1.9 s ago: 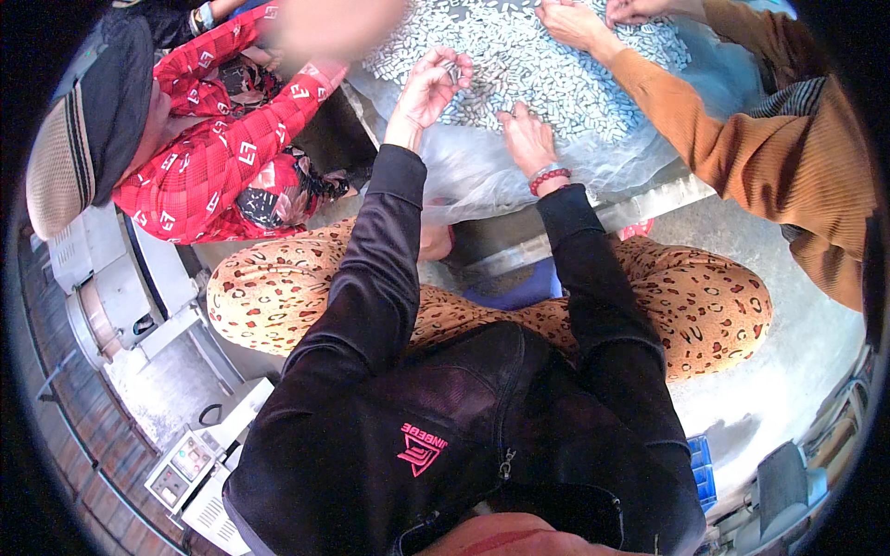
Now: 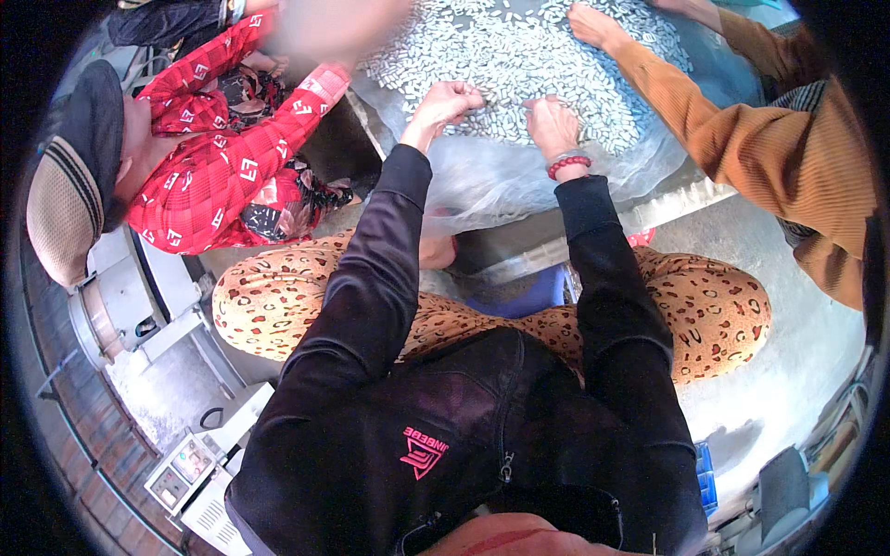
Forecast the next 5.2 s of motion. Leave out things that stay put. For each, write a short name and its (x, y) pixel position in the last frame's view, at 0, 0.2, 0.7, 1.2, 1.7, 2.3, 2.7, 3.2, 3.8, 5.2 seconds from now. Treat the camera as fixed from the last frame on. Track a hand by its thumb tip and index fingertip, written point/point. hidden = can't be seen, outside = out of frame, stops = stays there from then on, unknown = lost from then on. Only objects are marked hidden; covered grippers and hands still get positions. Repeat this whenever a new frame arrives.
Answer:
first handful of small white pieces: hidden hidden hidden hidden hidden hidden (589, 106) (547, 107) (567, 109) (551, 115)
left hand: (481, 98)/(479, 97) (467, 73)/(467, 78) (490, 64)/(485, 65) (481, 57)/(488, 53) (513, 72)/(511, 72) (451, 56)/(456, 51) (475, 63)/(465, 61) (490, 56)/(493, 51) (467, 57)/(467, 45) (479, 70)/(469, 66)
right hand: (533, 112)/(530, 107) (531, 110)/(531, 110) (542, 119)/(541, 119) (536, 103)/(539, 99) (547, 125)/(545, 116) (549, 120)/(549, 119) (598, 80)/(583, 80) (562, 80)/(537, 84) (572, 83)/(554, 82) (564, 86)/(543, 92)

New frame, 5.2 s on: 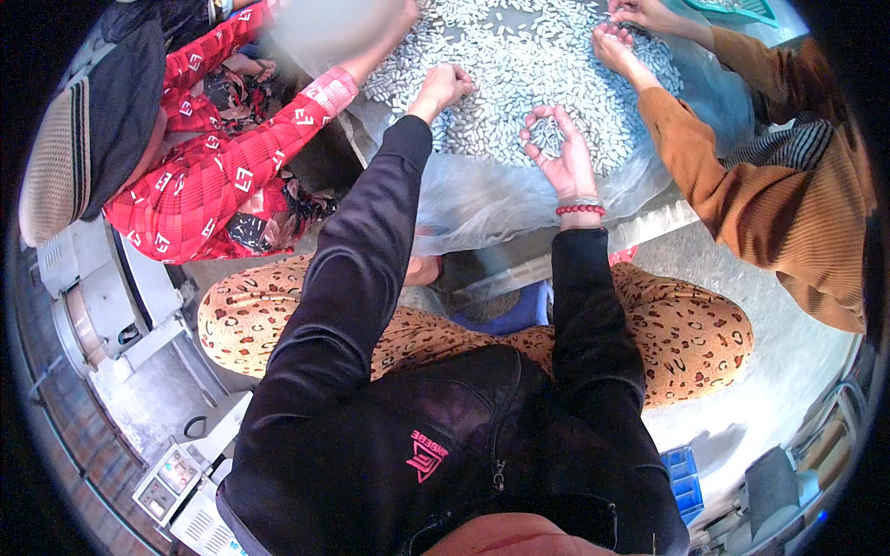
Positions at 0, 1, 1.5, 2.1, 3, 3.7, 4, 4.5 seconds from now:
first handful of small white pieces: (547, 136) (562, 140) (567, 144) (568, 143) (555, 148) (576, 147) stops
left hand: (476, 86)/(466, 81) (473, 69)/(479, 67) (488, 90)/(475, 86) (497, 54)/(509, 49) (556, 128)/(562, 120) (510, 76)/(508, 68) (487, 67)/(494, 65) (495, 64)/(494, 68)
right hand: (562, 109)/(540, 113) (577, 113)/(566, 124) (579, 116)/(567, 127) (583, 116)/(571, 127) (573, 120)/(555, 118) (588, 121)/(576, 123) stops

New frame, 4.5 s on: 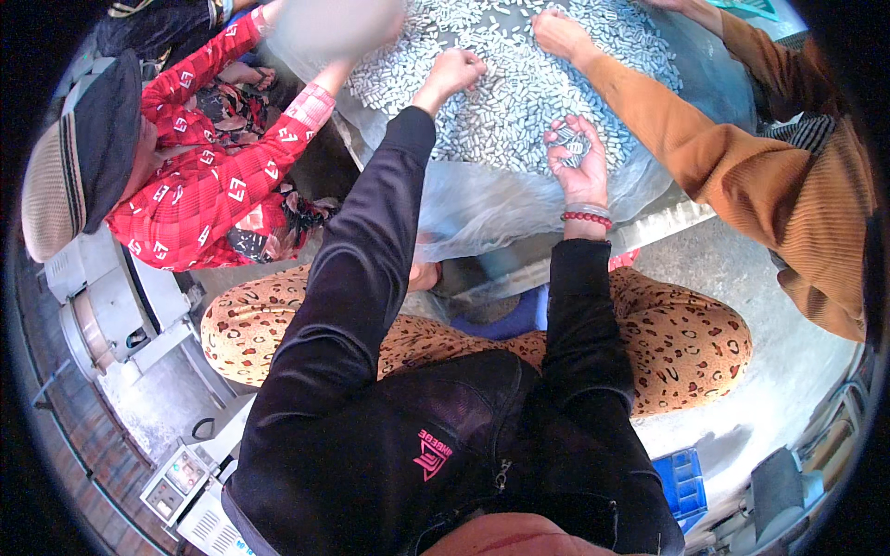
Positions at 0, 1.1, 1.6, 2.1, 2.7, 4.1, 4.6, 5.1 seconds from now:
first handful of small white pieces: (569, 146) (573, 147) (535, 133) hidden hidden hidden hidden hidden
left hand: (485, 66)/(484, 70) (545, 76)/(535, 72) (476, 92)/(473, 82) (442, 79)/(452, 82) (466, 34)/(451, 26) (480, 88)/(483, 88) (488, 70)/(487, 73) (475, 77)/(484, 82)
right hand: (584, 118)/(571, 119) (588, 122)/(575, 119) (547, 106)/(534, 105) outside (525, 68)/(518, 58) (545, 150)/(548, 140) (567, 126)/(564, 123) (472, 145)/(463, 138)

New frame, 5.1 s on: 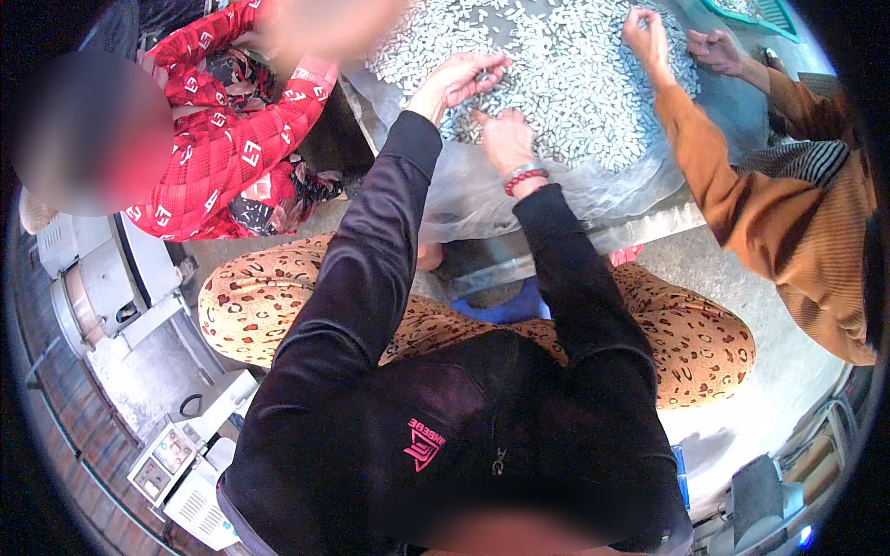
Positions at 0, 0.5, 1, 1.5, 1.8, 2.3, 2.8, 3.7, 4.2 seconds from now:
second handful of small white pieces: hidden hidden hidden hidden (616, 113) (601, 118) (593, 122) (586, 132) hidden
left hand: (496, 57)/(505, 63) (555, 119)/(557, 118) (441, 48)/(453, 49) (484, 19)/(487, 24) (489, 62)/(479, 56) (499, 82)/(497, 76) (522, 89)/(511, 84) (504, 14)/(507, 23) (519, 36)/(516, 36)
right hand: (487, 124)/(478, 116) (594, 115)/(594, 92) (569, 55)/(571, 47) (560, 102)/(565, 108) (625, 110)/(617, 103) (607, 95)/(601, 112) (592, 103)/(576, 90) (587, 110)/(573, 100) (599, 72)/(600, 74)

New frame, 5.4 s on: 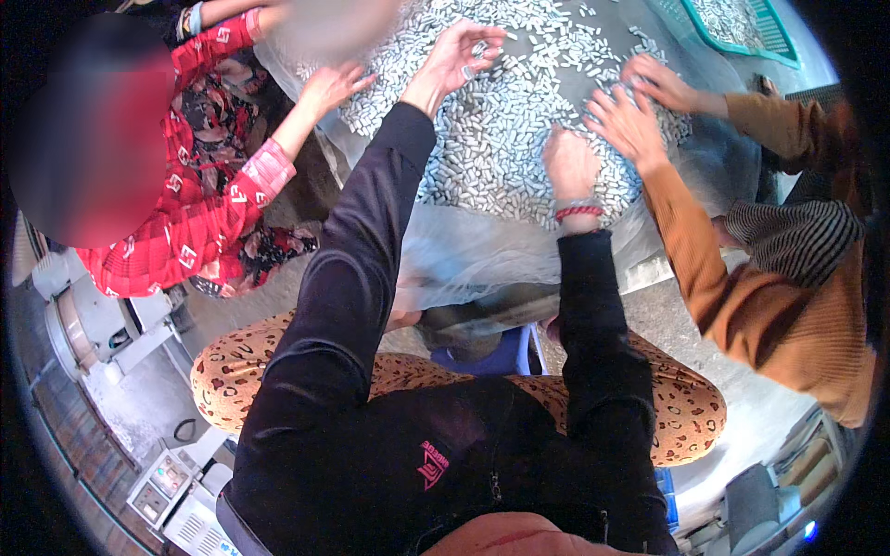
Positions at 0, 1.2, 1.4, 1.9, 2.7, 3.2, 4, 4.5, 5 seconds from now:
second handful of small white pieces: hidden (564, 186) (576, 181) (556, 158) hidden hidden (604, 184) (588, 177) (572, 171)
left hand: (486, 23)/(502, 33) (470, 30)/(461, 22) (481, 36)/(480, 30) (536, 96)/(532, 70) (531, 134)/(540, 126) (503, 124)/(509, 118) (480, 134)/(470, 120) (503, 129)/(498, 107) (530, 126)/(536, 119)
right hand: (556, 138)/(556, 136) (584, 144)/(572, 163) (591, 143)/(584, 166) (583, 128)/(556, 120) (581, 154)/(591, 140) (558, 137)/(557, 133) (604, 158)/(598, 149) (548, 139)/(555, 130) (551, 140)/(544, 127)

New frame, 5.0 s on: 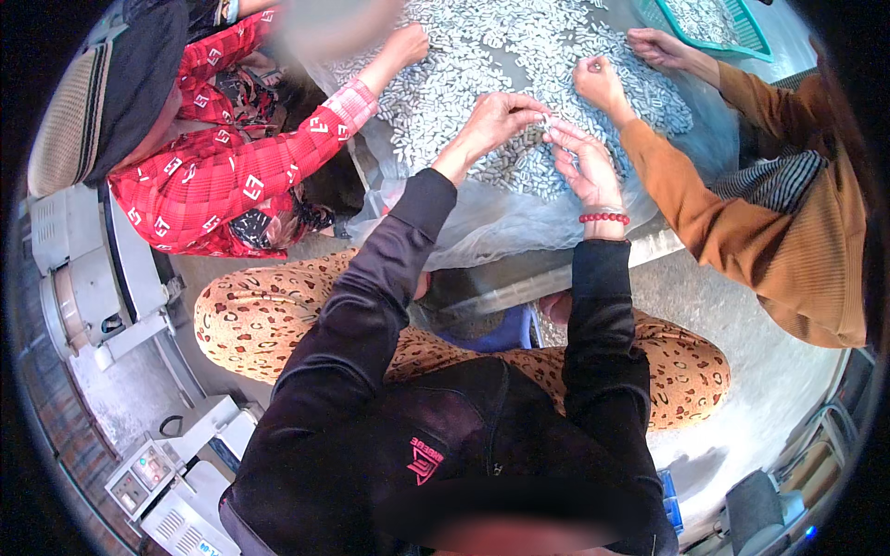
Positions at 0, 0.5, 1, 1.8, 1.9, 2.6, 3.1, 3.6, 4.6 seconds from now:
left hand: (539, 119)/(545, 115) (546, 124)/(555, 111) (533, 118)/(538, 109) (498, 134)/(489, 126) (492, 122)/(488, 126) (502, 120)/(495, 125) (503, 135)/(500, 133) (558, 96)/(549, 106) (556, 113)/(547, 105)
right hand: (556, 131)/(550, 122) (556, 129)/(548, 127) (559, 129)/(555, 119) (527, 175)/(538, 171) (539, 170)/(544, 169) (529, 162)/(528, 158) (571, 134)/(564, 135) (586, 122)/(582, 127) (593, 120)/(583, 119)

